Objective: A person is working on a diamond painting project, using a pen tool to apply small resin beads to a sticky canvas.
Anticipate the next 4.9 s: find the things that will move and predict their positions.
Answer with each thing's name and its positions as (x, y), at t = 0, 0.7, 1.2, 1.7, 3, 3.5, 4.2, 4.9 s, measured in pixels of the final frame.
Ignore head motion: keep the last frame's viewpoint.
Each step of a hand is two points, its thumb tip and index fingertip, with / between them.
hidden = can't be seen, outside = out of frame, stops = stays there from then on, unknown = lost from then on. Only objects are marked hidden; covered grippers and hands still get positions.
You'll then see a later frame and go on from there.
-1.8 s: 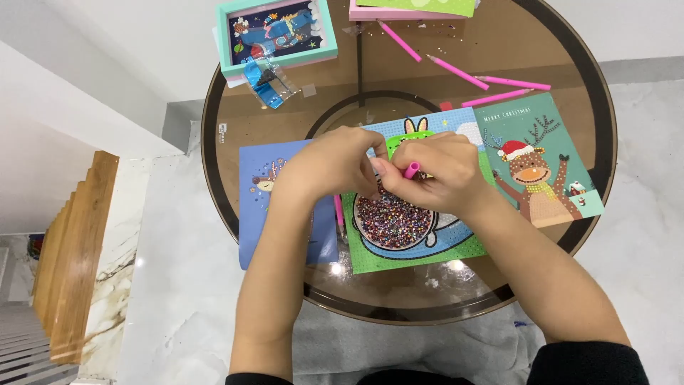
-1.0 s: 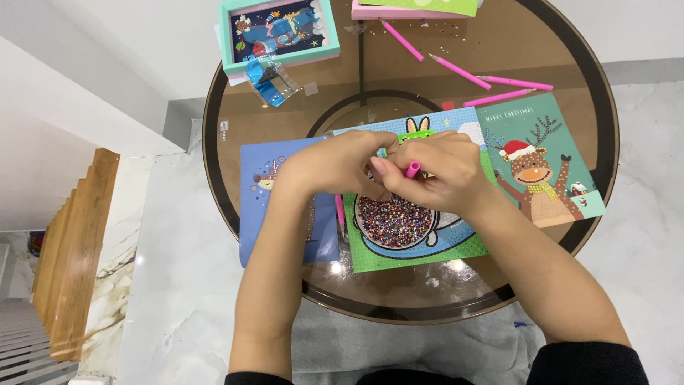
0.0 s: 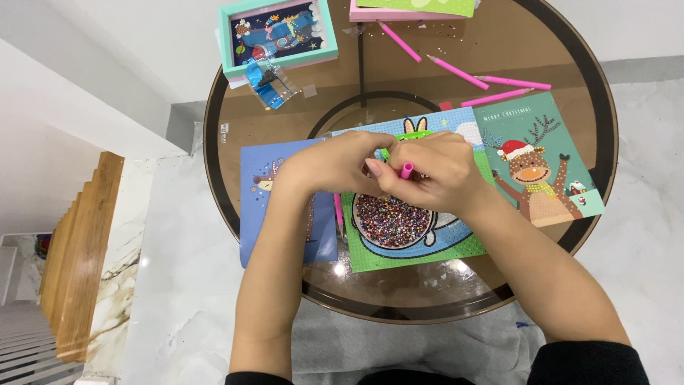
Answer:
pink applicator pen: (406, 171) (407, 172) (405, 172) (407, 171) (433, 169) (426, 169) stops
left hand: (385, 193)/(400, 162) (382, 199)/(397, 163) (380, 202)/(399, 160) (393, 201)/(405, 167) (390, 214)/(409, 197) (390, 203)/(420, 169) (395, 194)/(419, 172) (393, 204)/(418, 165)
right hand: (374, 157)/(402, 180) (374, 156)/(402, 178) (373, 157)/(401, 178) (374, 159)/(401, 177) (399, 148)/(429, 178) (392, 150)/(423, 179) stops

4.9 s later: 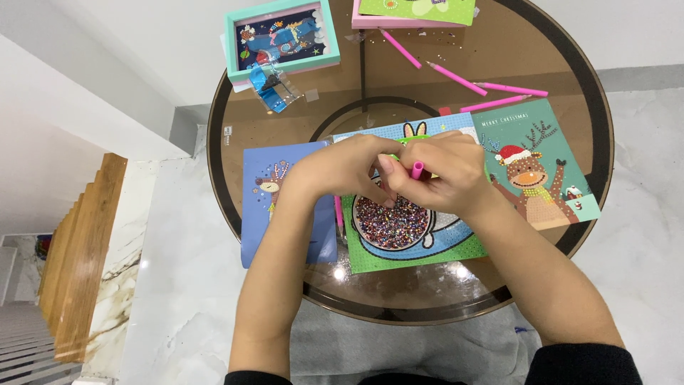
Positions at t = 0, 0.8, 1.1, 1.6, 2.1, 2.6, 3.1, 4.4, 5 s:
pink applicator pen: (417, 171) (417, 171) (416, 171) (402, 170) (398, 177) (397, 178) (413, 168) (597, 153) (573, 184)
left hand: (390, 206)/(416, 168) (391, 211)/(410, 185) (398, 208)/(410, 182) (388, 206)/(404, 173) (382, 205)/(397, 168) (380, 199)/(386, 169) (379, 178)/(385, 156) (376, 125)/(370, 121) (377, 116)/(369, 113)
right hand: (385, 153)/(416, 180) (383, 154)/(413, 182) (384, 155)/(414, 179) (373, 159)/(400, 177) (371, 167)/(397, 183) (374, 166)/(398, 188) (392, 139)/(404, 180) (642, 131)/(611, 144) (581, 167)/(577, 175)

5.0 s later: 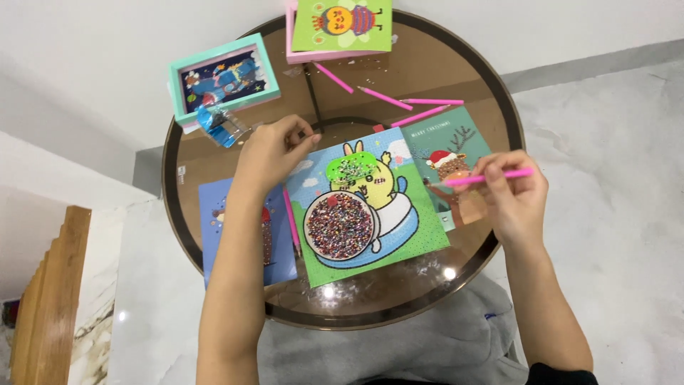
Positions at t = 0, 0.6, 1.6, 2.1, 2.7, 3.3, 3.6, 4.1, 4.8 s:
pink applicator pen: (487, 178) (337, 164) (367, 179) (427, 221) (434, 222) (433, 223) (432, 222) (375, 160) (367, 141)
round dish of multicolored beads: (340, 226) (340, 226) (340, 226) (340, 226) (346, 227) (312, 229) (263, 245) (300, 253) (300, 258)
left hand: (317, 141)/(309, 139) (319, 143)/(316, 141) (310, 130)/(307, 132) (362, 212)/(334, 160) (373, 264)/(343, 190) (338, 270)/(288, 194) (295, 280)/(232, 213) (324, 291)/(272, 224) (328, 290)/(279, 231)
right hand: (490, 163)/(490, 170) (317, 159)/(332, 168) (361, 181)/(337, 179) (417, 243)/(403, 218) (425, 241)/(407, 221) (428, 244)/(408, 222) (426, 243)/(408, 223) (368, 203)/(373, 185) (359, 186)/(373, 166)

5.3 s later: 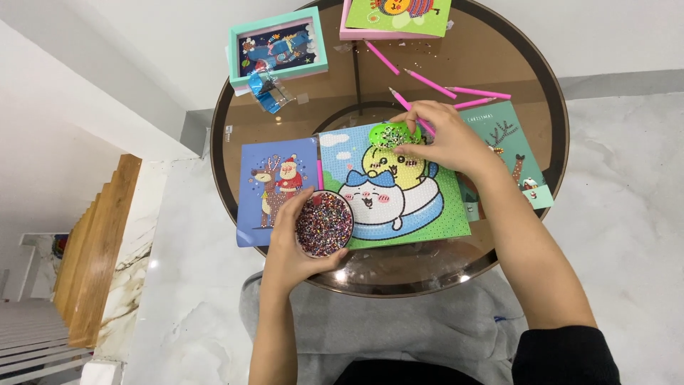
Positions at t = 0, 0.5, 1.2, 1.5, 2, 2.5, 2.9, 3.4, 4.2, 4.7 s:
pink applicator pen: (413, 112) (407, 128) (421, 108) (430, 104) (423, 108) (414, 110) (414, 109) (415, 108) (418, 107) (423, 104)
round dish of multicolored beads: (323, 224) (331, 185) (364, 203) (366, 205) (361, 199) stops
small green bead tray: (393, 136) (391, 151) stops
left hand: (346, 255)/(310, 192) (352, 223)/(319, 152) (380, 242)/(370, 173) (381, 243)/(370, 176) (334, 250)/(340, 246) (327, 249)/(337, 248) (331, 249)/(344, 244) stops
right hand: (396, 153)/(412, 137) (395, 169)/(407, 152) (404, 134)/(407, 127) (418, 113)/(406, 108) (413, 116)/(398, 112) (407, 119)/(394, 122) (406, 120)/(393, 121) (408, 117)/(393, 121) (409, 114)/(397, 118) (415, 110)/(402, 112)

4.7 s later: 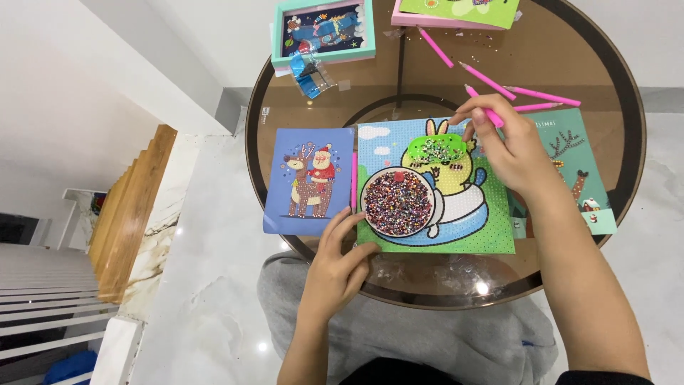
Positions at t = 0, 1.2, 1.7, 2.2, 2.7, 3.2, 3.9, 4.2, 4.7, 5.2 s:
pink applicator pen: (484, 107) (477, 115) (461, 125) (455, 131) (448, 140) (435, 154) (430, 159) (432, 159) (429, 163) (419, 169)
left hand: (362, 253)/(376, 249) (358, 255)/(375, 251) (359, 254)/(374, 241) (379, 237)/(384, 215) (394, 253)/(384, 209) (392, 246)/(380, 201) (390, 242)/(379, 201) (394, 251)/(387, 211) stops
right hand: (473, 113)/(457, 114) (474, 113)/(457, 104) (448, 131)/(442, 120) (439, 142)/(437, 132) (430, 151)/(430, 143) (424, 165)/(420, 158) (419, 170)/(415, 162) (418, 168)/(416, 162) (415, 174)/(412, 166) (408, 181)/(405, 174)

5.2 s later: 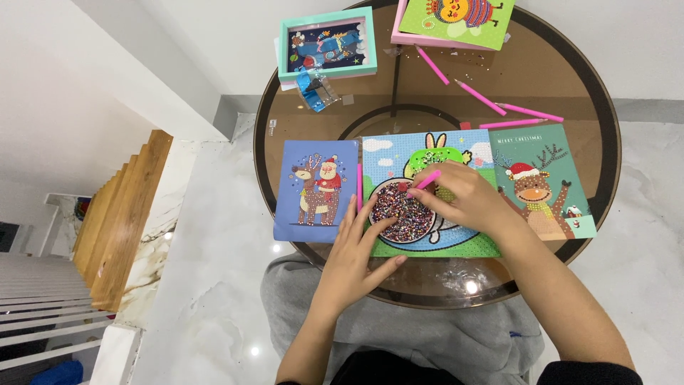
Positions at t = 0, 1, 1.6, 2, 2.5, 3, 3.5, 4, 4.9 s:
pink applicator pen: (423, 183) (423, 184) (431, 183) (421, 188) (304, 184) (313, 192) (312, 192) (313, 193) (315, 224)
left hand: (406, 261)/(396, 221) (395, 211)/(397, 200) (413, 205)/(415, 184) (411, 206)/(415, 193) (328, 196)/(320, 188) (326, 194)/(324, 186) (326, 194)/(325, 184) (325, 192)/(325, 182) (315, 220)/(317, 224)
right hand: (414, 193)/(411, 187) (414, 200)/(412, 192) (417, 197)/(415, 188) (414, 206)/(416, 188) (421, 191)/(422, 178) (420, 188)/(420, 181) (417, 187)/(417, 182) (418, 189)/(418, 184) (480, 257)/(509, 202)

